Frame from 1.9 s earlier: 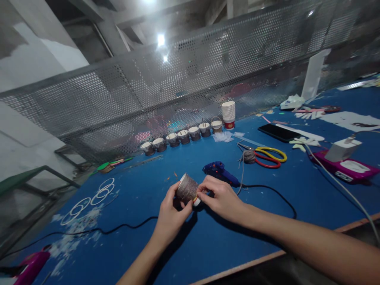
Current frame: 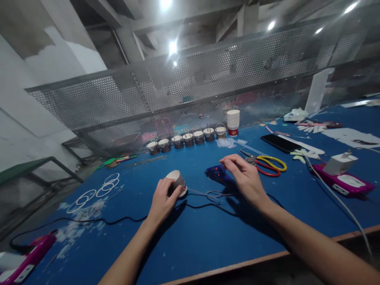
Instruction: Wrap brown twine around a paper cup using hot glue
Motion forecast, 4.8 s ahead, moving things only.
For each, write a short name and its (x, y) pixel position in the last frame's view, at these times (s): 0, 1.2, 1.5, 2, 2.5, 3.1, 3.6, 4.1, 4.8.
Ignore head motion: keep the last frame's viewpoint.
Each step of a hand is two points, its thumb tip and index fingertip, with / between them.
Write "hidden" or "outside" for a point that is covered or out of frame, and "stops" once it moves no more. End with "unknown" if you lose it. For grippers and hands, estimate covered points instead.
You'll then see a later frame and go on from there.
twine-wrapped paper cup: (176, 183) (172, 185) (172, 185) (172, 185) (177, 181) (193, 178) (192, 183) stops
blue hot glue gun: (218, 173) (217, 170) (216, 172) (227, 171) (220, 174) (227, 187) (221, 194) stops
right hand: (225, 161)/(221, 165) (220, 178)/(222, 180) (218, 183)/(218, 183) (220, 185)/(218, 177) (217, 183)/(218, 176) (221, 194)/(227, 197) (217, 200)/(224, 204) stops

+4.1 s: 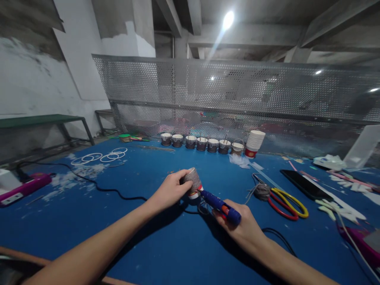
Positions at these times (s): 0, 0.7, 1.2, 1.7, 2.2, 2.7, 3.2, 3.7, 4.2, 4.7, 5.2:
blue hot glue gun: (220, 207) (222, 206) (225, 203) (222, 208) (220, 210) (224, 207) (229, 202) (230, 201) (230, 203) (233, 199) (238, 180)
left hand: (192, 183)/(197, 181) (190, 184)/(197, 180) (188, 184)/(195, 178) (189, 184)/(196, 180) (192, 184)/(198, 180) (188, 184)/(195, 180) (186, 183)/(192, 179) (184, 183)/(189, 179) (183, 183)/(188, 179) (183, 182)/(186, 178) (186, 180)/(190, 176)
right hand: (215, 211)/(221, 221) (215, 211)/(224, 222) (216, 207)/(224, 219) (216, 212)/(223, 222) (216, 216)/(221, 224) (217, 212)/(225, 222) (219, 207)/(229, 219) (219, 205)/(230, 217) (219, 208)/(230, 220) (221, 205)/(232, 216) (228, 181)/(228, 193)

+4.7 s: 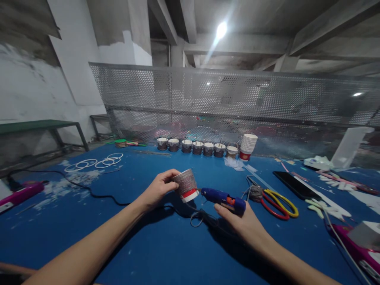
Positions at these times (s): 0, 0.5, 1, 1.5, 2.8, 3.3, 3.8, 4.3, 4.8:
twine-wrapped paper cup: (187, 185) (186, 184) (187, 185) (196, 189) (198, 202) (198, 201) (198, 202) (199, 196) (200, 195)
blue hot glue gun: (224, 200) (230, 182) (223, 187) stops
strand of brown twine: (198, 217) (198, 217) (198, 217) (206, 227) (207, 229) stops
left hand: (178, 186)/(181, 182) (182, 184)/(185, 180) (185, 185)/(189, 182) (193, 191)/(197, 187) (196, 201)/(203, 195) (194, 202)/(202, 197) (192, 201)/(199, 198) (195, 202)/(197, 187) (194, 204)/(198, 191)
right hand: (214, 207)/(225, 218) (221, 184)/(222, 196) (231, 179)/(232, 177) (201, 208)/(210, 204) (208, 204)/(209, 210) (210, 203)/(209, 210) (212, 202)/(211, 209) (205, 213)/(205, 194) (205, 213)/(207, 195)

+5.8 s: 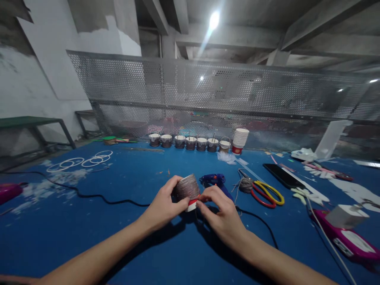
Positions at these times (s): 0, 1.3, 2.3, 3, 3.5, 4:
strand of brown twine: hidden (197, 219) (204, 212) (203, 216) (201, 217) (198, 218)
left hand: (187, 198)/(187, 190) (189, 200)/(190, 196) (192, 207)/(197, 189) (192, 206)/(193, 195) (190, 203)/(187, 198) (190, 200)/(183, 197)

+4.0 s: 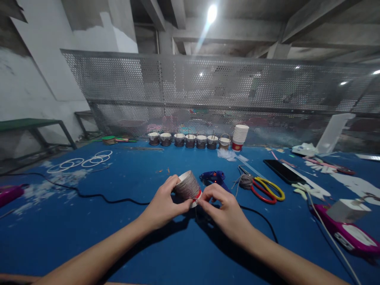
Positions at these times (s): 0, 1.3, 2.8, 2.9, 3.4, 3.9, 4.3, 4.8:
twine-wrapped paper cup: (188, 188) (179, 177) stops
blue hot glue gun: (214, 178) (215, 188) stops
strand of brown twine: (198, 215) (189, 211) stops
left hand: (189, 198)/(183, 195) (182, 184)/(174, 182) (181, 187)/(176, 184) stops
right hand: (199, 199)/(201, 208) (208, 195)/(216, 198) (207, 196)/(218, 204) (207, 198)/(217, 206) (206, 199)/(216, 206) (207, 198)/(218, 205) stops

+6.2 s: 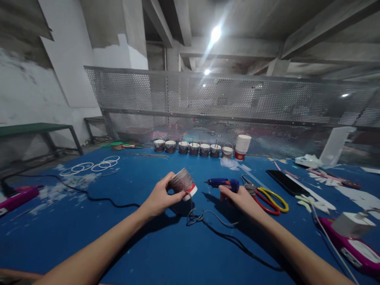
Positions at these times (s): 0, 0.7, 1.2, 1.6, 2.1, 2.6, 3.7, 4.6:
twine-wrapped paper cup: (184, 184) (187, 184) (186, 188) (188, 193) (189, 195) (189, 195) stops
strand of brown twine: (195, 218) (195, 218) (195, 209) (201, 211) (203, 215) (204, 214) (210, 217) (209, 220)
left hand: (184, 193)/(181, 188) (187, 194)/(181, 194) (188, 197)/(180, 197) (191, 201)/(186, 198) (190, 202)/(185, 199) (192, 202)/(186, 199) (190, 204)/(186, 198) (182, 185)/(187, 183)
right hand: (217, 187)/(224, 201) (201, 199)/(207, 187) (195, 202)/(196, 203) (200, 199)/(198, 202) (200, 202)/(199, 205) (202, 200)/(200, 205) (203, 200)/(202, 204) (196, 200)/(197, 199)

